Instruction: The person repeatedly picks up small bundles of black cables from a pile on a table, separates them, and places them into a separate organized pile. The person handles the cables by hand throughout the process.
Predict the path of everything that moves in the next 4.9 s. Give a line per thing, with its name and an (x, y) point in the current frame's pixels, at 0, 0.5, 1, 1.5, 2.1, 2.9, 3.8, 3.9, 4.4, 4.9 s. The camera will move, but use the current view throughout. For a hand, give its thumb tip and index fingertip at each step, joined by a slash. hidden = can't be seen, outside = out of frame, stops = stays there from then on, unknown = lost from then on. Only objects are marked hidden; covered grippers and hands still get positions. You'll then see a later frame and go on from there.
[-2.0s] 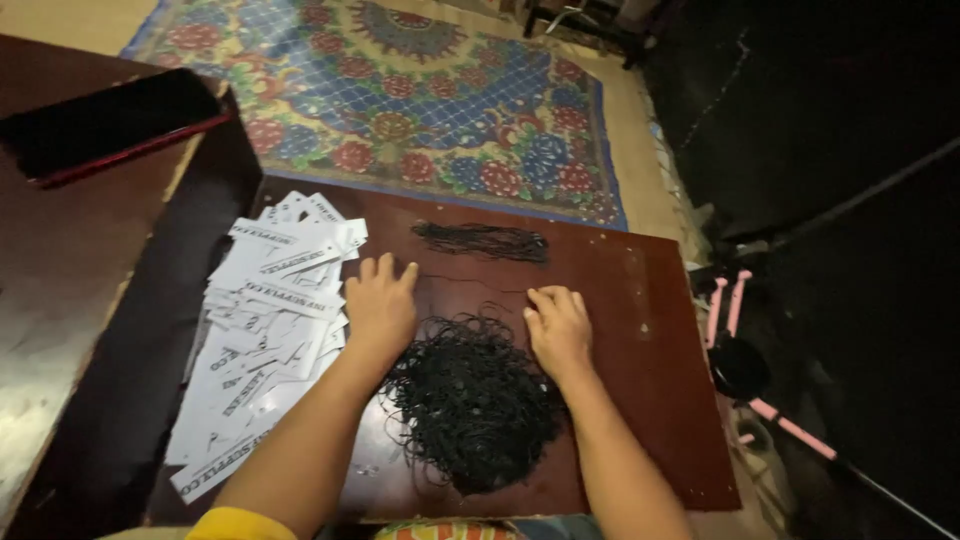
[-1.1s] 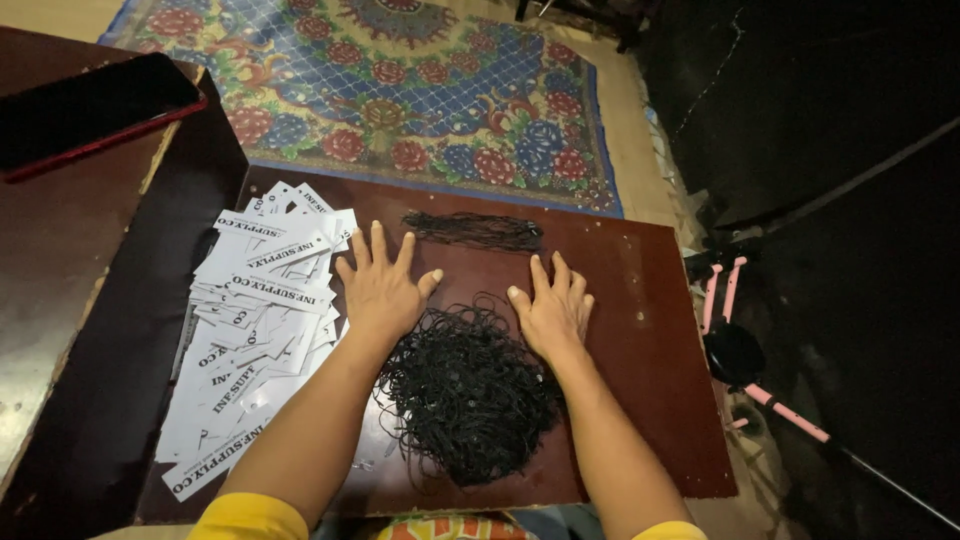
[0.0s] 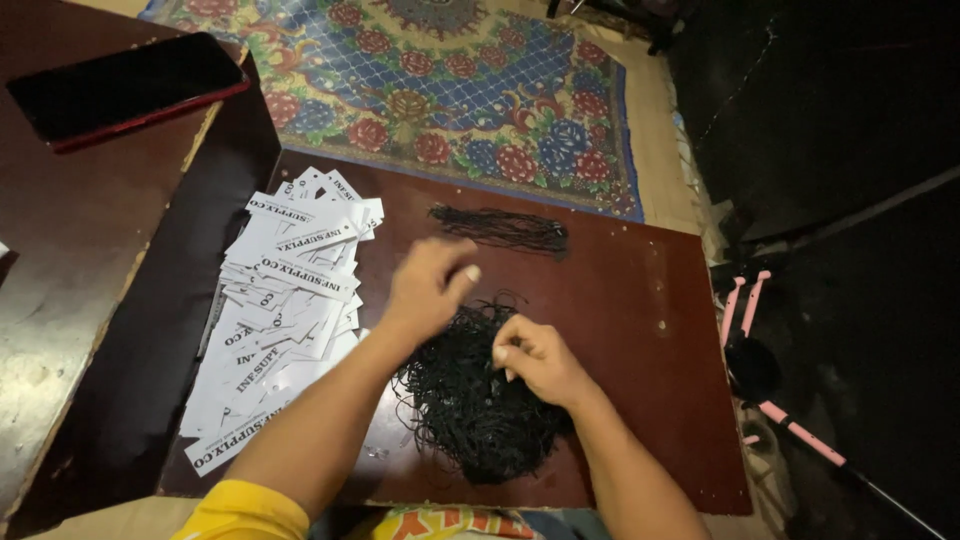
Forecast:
thin black cord: hidden (517, 326) (518, 328) (510, 315) (500, 289) (490, 285) (494, 271) stops
left hand: (475, 273)/(472, 250) (507, 340)/(505, 345) (481, 344)/(488, 347) (493, 338)/(494, 344) (478, 309)/(507, 293) (436, 265)/(434, 260) (415, 272)/(422, 254) (420, 272)/(427, 251) (432, 282)/(430, 252) (433, 283)/(429, 254)
right hand: (493, 348)/(491, 350) (548, 303)/(540, 310) (558, 301)/(559, 291) (528, 322)/(525, 297) (543, 308)/(533, 315) (552, 295)/(547, 291) (577, 296)/(567, 286) (580, 297)/(567, 287) (571, 299)/(559, 289) (563, 301)/(557, 288)

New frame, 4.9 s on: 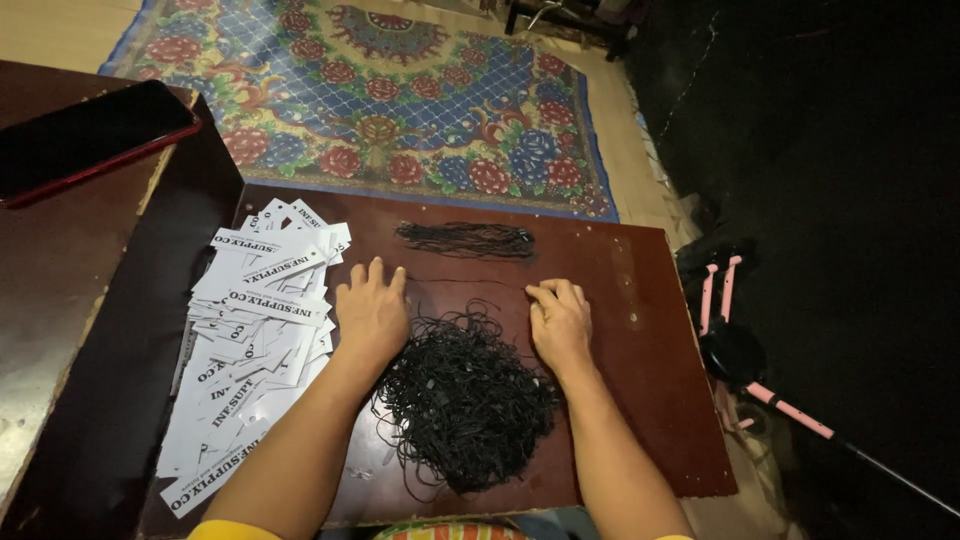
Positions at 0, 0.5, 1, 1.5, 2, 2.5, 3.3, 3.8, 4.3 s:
thin black cord: (466, 280) (467, 278) (466, 278) (466, 278) (467, 266) (468, 258) hidden hidden hidden
left hand: (406, 301)/(399, 273) (398, 294)/(395, 260) (395, 298)/(402, 274) (404, 292)/(402, 268) (426, 286)/(400, 259) (431, 284)/(402, 256) (438, 284)/(422, 242) (442, 255)/(431, 220) (434, 250)/(430, 224)
right hand: (536, 306)/(529, 294) (537, 304)/(534, 280) (527, 305)/(528, 289) (523, 304)/(526, 288) (516, 302)/(529, 278) (514, 300)/(531, 273) (520, 285)/(539, 250) (503, 262)/(509, 227) (510, 256)/(513, 225)

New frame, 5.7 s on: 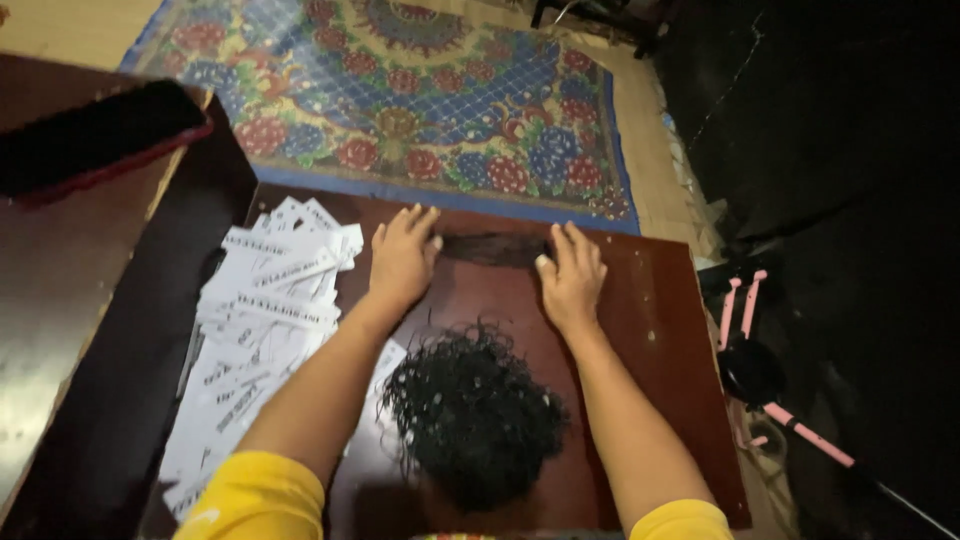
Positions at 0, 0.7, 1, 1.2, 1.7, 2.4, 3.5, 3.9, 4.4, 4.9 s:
thin black cord: hidden hidden hidden hidden hidden (497, 321) (499, 309) (480, 308) (480, 289) (482, 296)
white printed paper tag: hidden (375, 380) (374, 374) (372, 370) (348, 365) (348, 365) hidden hidden hidden hidden
left hand: (437, 240)/(435, 213) (434, 220)/(451, 209) (407, 362)/(407, 322) (375, 380)/(363, 338) (445, 419)/(441, 401) (477, 323)/(478, 324) (433, 311)/(443, 300) (419, 301)/(422, 293) (413, 269)/(407, 284) (392, 288)/(398, 283)
right hand: (541, 260)/(555, 229) (527, 307)/(521, 297) (529, 307)/(523, 296) (529, 309)/(522, 297) (530, 305)/(523, 294) (520, 322)/(515, 303) (566, 301)/(565, 293) (543, 308)/(542, 301) (546, 301)/(545, 295) (572, 304)/(565, 290)

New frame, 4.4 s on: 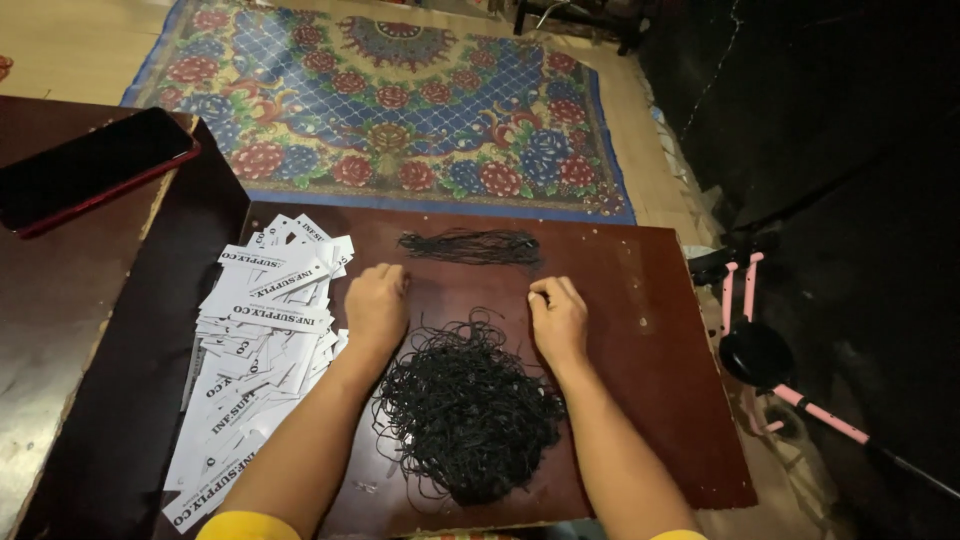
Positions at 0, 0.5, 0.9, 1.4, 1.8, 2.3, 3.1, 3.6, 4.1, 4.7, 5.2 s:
thin black cord: (470, 289) (472, 296) (474, 296) (470, 286) (468, 287) (467, 281) (464, 280) (467, 273) (469, 265) (469, 266) hidden
left hand: (403, 275)/(399, 289) (384, 295)/(390, 289) (390, 301)/(403, 273) (402, 297)/(405, 276) (402, 298)/(402, 276) (408, 300)/(400, 274) (412, 302)/(400, 273) (417, 297)/(398, 270) (430, 297)/(405, 266) (433, 296)/(405, 264) (404, 290)/(410, 286)
right hand: (535, 296)/(533, 290) (561, 297)/(553, 284) (547, 303)/(538, 293) (544, 306)/(532, 299) (540, 307)/(531, 301) (531, 307)/(535, 288) (516, 312)/(524, 286) (518, 308)/(529, 283) (517, 306)/(534, 279) (517, 306)/(534, 277) (530, 306)/(543, 274)

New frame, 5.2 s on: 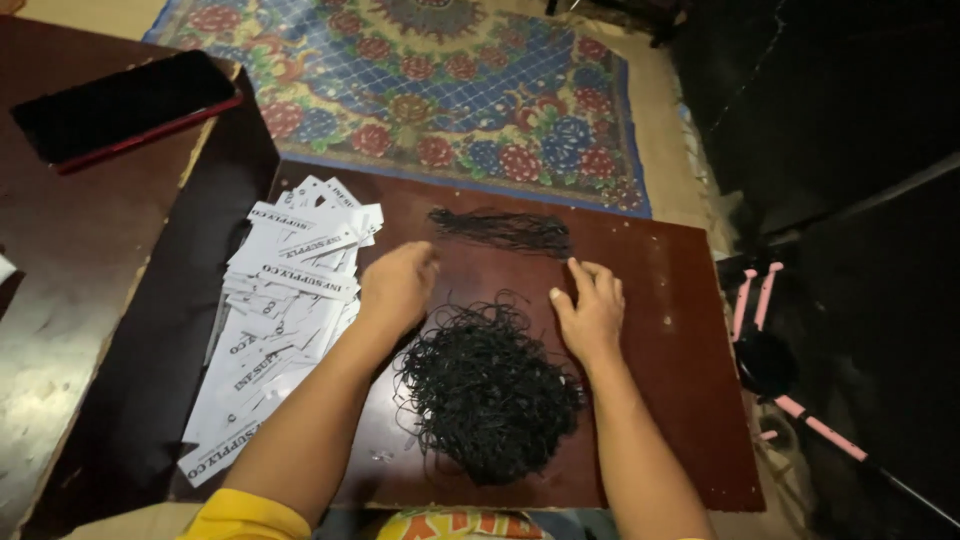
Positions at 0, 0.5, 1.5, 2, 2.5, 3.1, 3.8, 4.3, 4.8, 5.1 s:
thin black cord: hidden hidden (488, 326) (506, 313) (505, 307) (528, 320) (533, 306) (500, 276) (496, 266) (506, 264)
left hand: (430, 265)/(437, 262) (482, 363)/(479, 355) (482, 319)/(491, 314) (501, 318)/(501, 315) (485, 295)/(479, 280) (504, 367)/(504, 366) (504, 326)/(512, 325) (444, 268)/(432, 270) (416, 260)/(421, 249) (433, 273)/(446, 254)
right hand: (555, 293)/(571, 263) (554, 293)/(567, 266) (553, 294)/(562, 271) (514, 323)/(510, 310) (528, 307)/(524, 306) (565, 288)/(565, 283) (556, 295)/(554, 298) (564, 285)/(564, 280) (576, 287)/(572, 274) (571, 291)/(566, 278)

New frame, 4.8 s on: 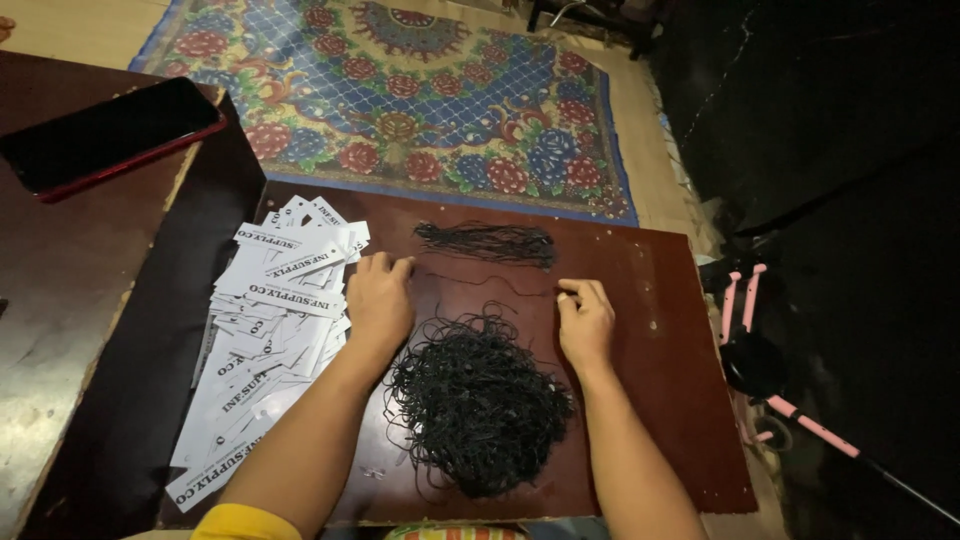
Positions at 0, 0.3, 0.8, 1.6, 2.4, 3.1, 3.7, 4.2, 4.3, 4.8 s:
thin black cord: (485, 279) (494, 278) (492, 279) (491, 267) (490, 258) hidden hidden hidden hidden hidden
left hand: (406, 276)/(411, 266) (423, 288)/(435, 270) (426, 292)/(435, 267) (442, 292)/(425, 259) (446, 294)/(426, 258) (432, 281)/(417, 272) (444, 328)/(440, 317) (445, 334)/(441, 325) (443, 330)/(440, 321) (479, 356)/(479, 343)
right hand: (565, 298)/(560, 285) (560, 301)/(554, 289) (554, 305)/(548, 295) (540, 304)/(551, 281) (535, 303)/(552, 273) (535, 302)/(553, 273) (536, 302)/(546, 275) (507, 330)/(505, 318) (511, 325)/(511, 321) (510, 326)/(510, 312)

